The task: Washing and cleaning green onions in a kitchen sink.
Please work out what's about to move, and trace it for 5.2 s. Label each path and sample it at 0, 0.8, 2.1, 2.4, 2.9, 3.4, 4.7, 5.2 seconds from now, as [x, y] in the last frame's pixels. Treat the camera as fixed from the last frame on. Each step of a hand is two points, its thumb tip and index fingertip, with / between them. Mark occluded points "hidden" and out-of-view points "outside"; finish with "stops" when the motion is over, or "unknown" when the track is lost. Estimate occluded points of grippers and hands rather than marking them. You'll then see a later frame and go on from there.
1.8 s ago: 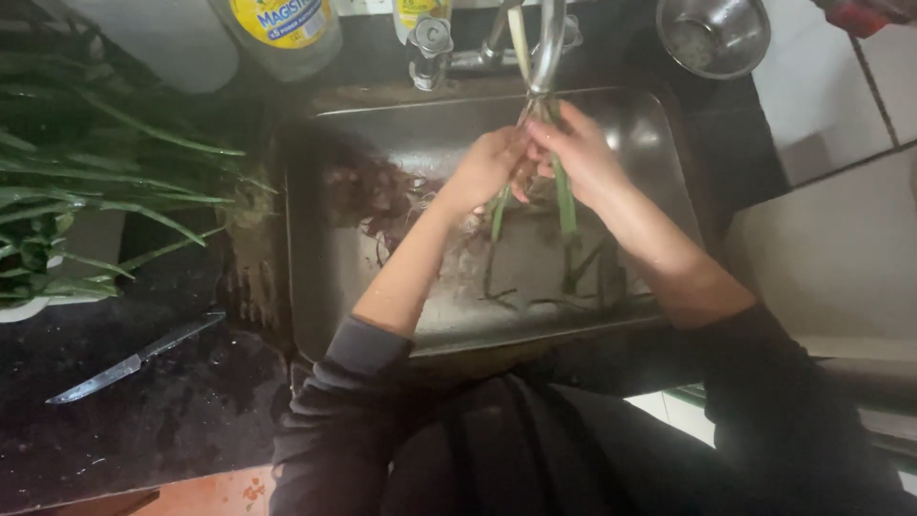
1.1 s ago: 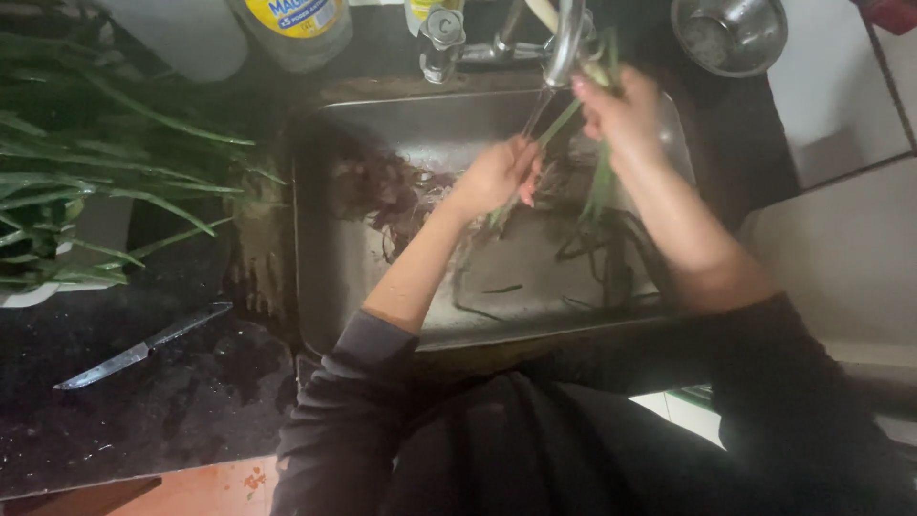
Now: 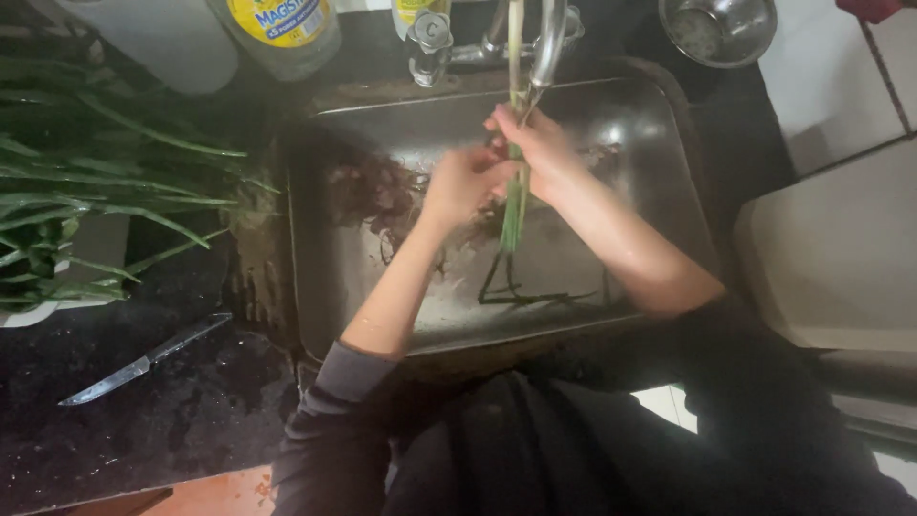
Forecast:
green onion with long leaves: [516, 165] [529, 164] [541, 157] [520, 155] [535, 151] [521, 152] [568, 106] [671, 107]
left hand: [510, 167]/[506, 166] [497, 168]/[505, 143] [523, 146]/[504, 137] [498, 142]/[503, 156] [510, 137]/[502, 144] [511, 154]/[492, 161] [515, 158]/[518, 178] [428, 174]/[427, 168]
right hand: [505, 112]/[502, 115] [513, 145]/[519, 148] [533, 93]/[530, 116] [509, 120]/[511, 123] [530, 134]/[527, 128] [521, 132]/[508, 114] [597, 63]/[591, 57] [741, 31]/[737, 29]

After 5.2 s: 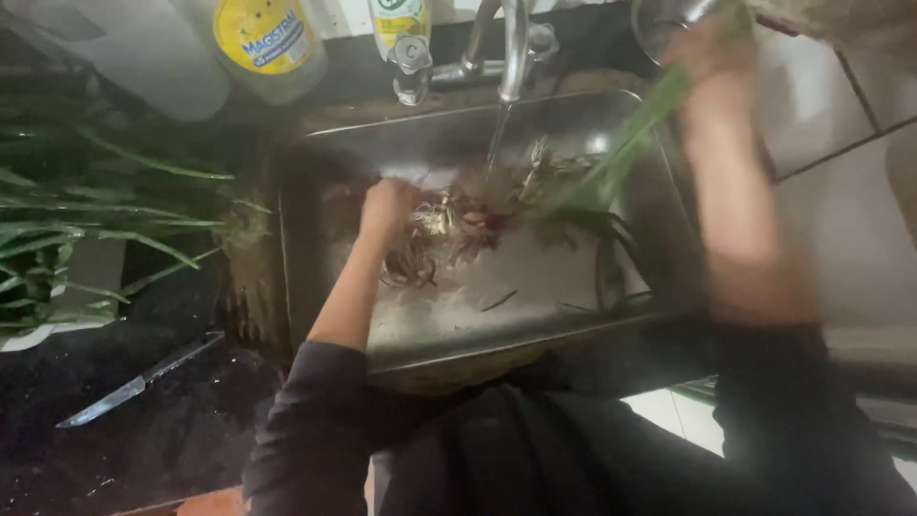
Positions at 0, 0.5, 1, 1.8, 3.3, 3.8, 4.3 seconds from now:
green onion with long leaves: [652, 115] [557, 105] [541, 157] [476, 207] hidden outside hidden
green onion with thick white stalk: [599, 226] [599, 226] [599, 226] [599, 226] [599, 226] [597, 238] [596, 246]
left hand: [419, 190]/[418, 185] [511, 179]/[515, 198] [445, 201]/[446, 175] [502, 167]/[495, 157] unknown
right hand: [714, 39]/[709, 37] [597, 48]/[590, 41] [547, 122]/[542, 126] [490, 182]/[483, 179] [486, 178]/[481, 185] [487, 193]/[480, 192] [547, 195]/[546, 186]

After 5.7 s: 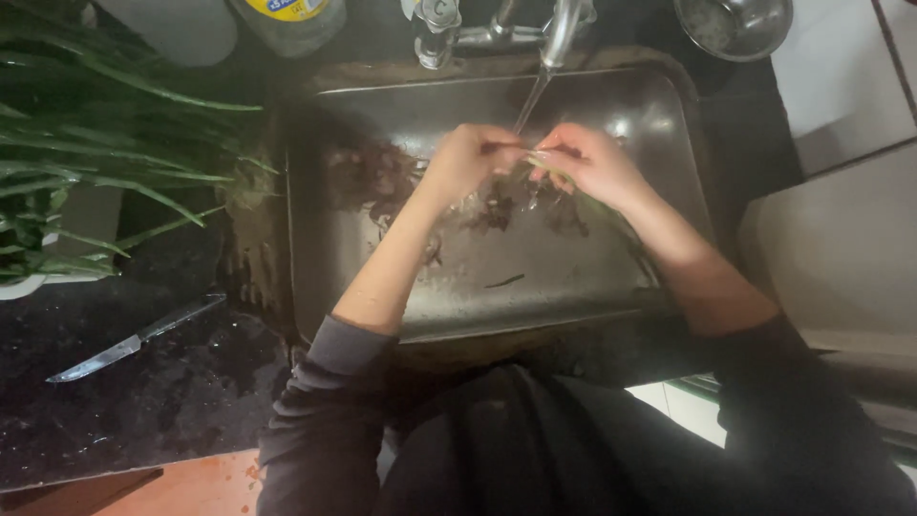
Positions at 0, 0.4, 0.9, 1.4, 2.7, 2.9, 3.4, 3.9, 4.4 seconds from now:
green onion with thick white stalk: [595, 201] [588, 168] [602, 169] [593, 242] [551, 252] stops
thin green onion shoot: hidden hidden hidden [477, 146] [513, 170] [524, 159] [561, 108] [495, 159] [501, 186]
left hand: [513, 147]/[516, 154] [517, 156]/[515, 151] [500, 134]/[501, 136] [441, 104]/[446, 110] [521, 144]/[528, 152] [526, 141]/[535, 155] [479, 178]/[471, 187] [492, 145]/[505, 148] [523, 132]/[526, 135]
right hand: [541, 157]/[538, 159] [534, 160]/[551, 142] [539, 168]/[542, 166] [539, 247]/[539, 238] [516, 105]/[514, 86] [551, 87]/[552, 69] [636, 24]/[652, 9] [502, 109]/[498, 97] [531, 108]/[517, 101]

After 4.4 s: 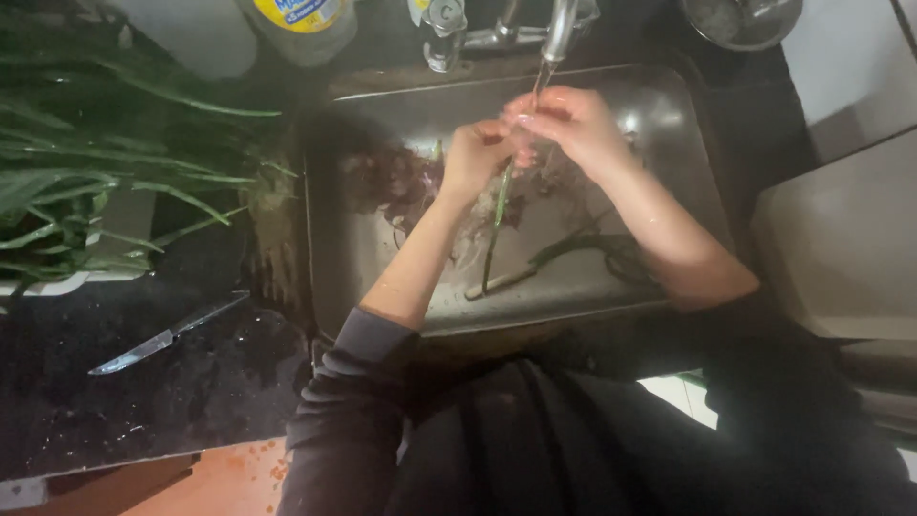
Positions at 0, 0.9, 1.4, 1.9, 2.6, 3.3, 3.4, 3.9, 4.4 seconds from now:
green onion with thick white stalk: [552, 254] [510, 276] [520, 204] [598, 207] [521, 229] [491, 187] [482, 178] [474, 243] [487, 241]
dark-handled kitchen knife: [170, 335] [170, 335] [170, 335] [170, 335] [170, 335] [214, 341] [226, 319] [502, 107] [534, 155]
left hand: [524, 139]/[527, 142] outside/[8, 72] [368, 128]/[366, 129] [562, 116]/[560, 86] [506, 144]/[514, 148] [506, 165]/[506, 158] [498, 158]/[506, 158] [505, 174]/[512, 169] [512, 176]/[515, 164]
right hand: [529, 116]/[516, 109] [502, 293]/[494, 281] [514, 137]/[502, 147] [580, 168]/[570, 175] [511, 210]/[512, 211] [220, 342]/[204, 322] [229, 326]/[217, 305] [507, 143]/[501, 118] [515, 173]/[540, 163]

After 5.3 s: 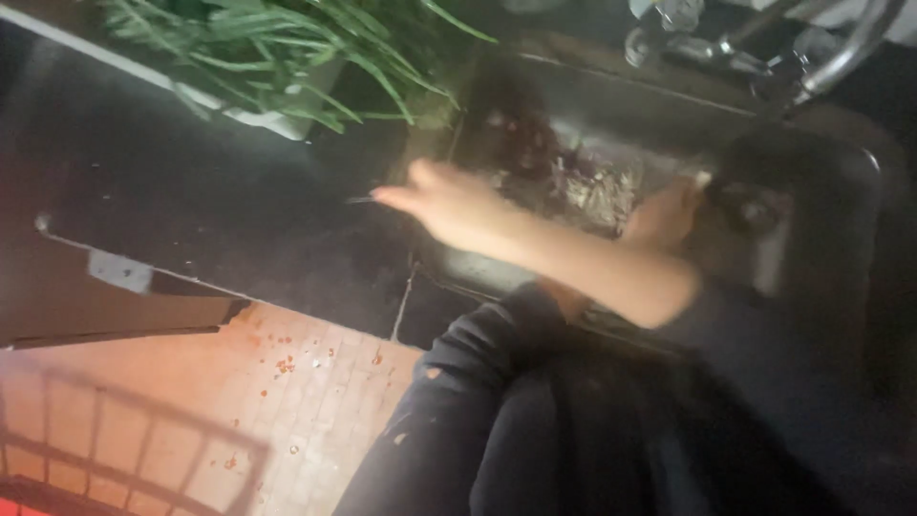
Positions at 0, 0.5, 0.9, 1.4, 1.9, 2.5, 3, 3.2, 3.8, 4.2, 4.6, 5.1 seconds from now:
green onion with thick white stalk: [681, 204] [599, 253] [710, 266] [719, 220] [706, 242] [722, 245] [692, 184] [687, 174] [673, 143] [593, 3] [649, 135] [691, 147]
dark-handled kitchen knife: [408, 198] [360, 229] stops
left hand: [673, 211]/[684, 187] [672, 159]/[675, 152] [706, 182]/[701, 169] [634, 123]/[650, 116] [706, 156]/[708, 142] [599, 172]/[612, 122] [700, 182]/[694, 181] [693, 164]/[695, 159] [699, 115]/[692, 103] outside [688, 120]/[671, 113] [730, 153]/[706, 131]
right hand: [393, 207]/[412, 203] [717, 105]/[713, 99] [697, 216]/[692, 197] [699, 209]/[702, 195] [706, 184]/[687, 187] [729, 205]/[707, 202] [721, 131]/[726, 131] [700, 168]/[711, 145] [690, 140]/[677, 162] [674, 179]/[665, 189] [691, 125]/[673, 126] [747, 130]/[732, 120]

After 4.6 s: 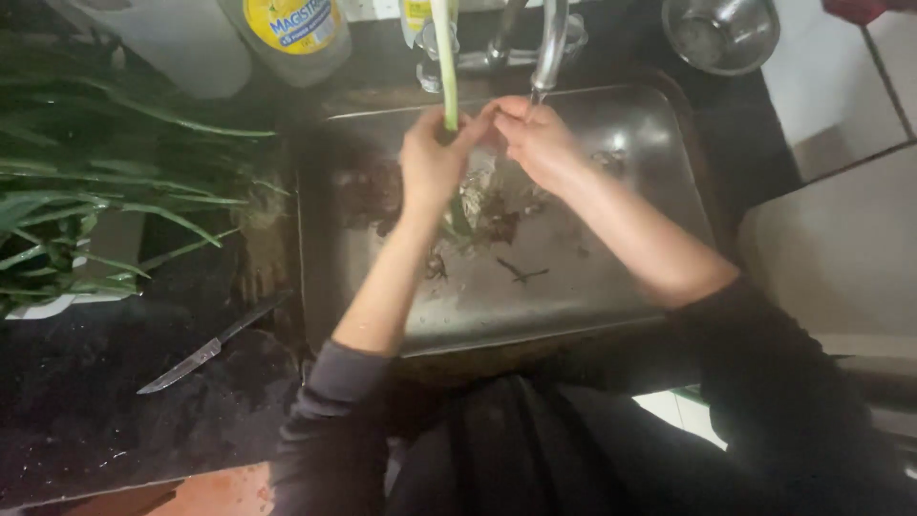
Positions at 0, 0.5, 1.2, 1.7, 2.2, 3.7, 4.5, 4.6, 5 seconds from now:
green onion with thick white stalk: [453, 143] [504, 135] [497, 156] [470, 153] [521, 151] [617, 104] [583, 153] [576, 154] [566, 157]
left hand: [477, 119]/[462, 117] [534, 129]/[509, 116] [523, 138]/[525, 137] [493, 126]/[493, 127] [540, 158]/[535, 157] [507, 185]/[505, 188] [549, 156]/[559, 165] [553, 156]/[558, 163] [522, 186]/[536, 187]
right hand: [491, 117]/[478, 123] [540, 104]/[527, 98] [534, 156]/[535, 146] [504, 176]/[501, 166] [529, 120]/[526, 123] [607, 84]/[612, 107] [570, 136]/[556, 150] [563, 135]/[552, 150] [570, 126]/[564, 134]

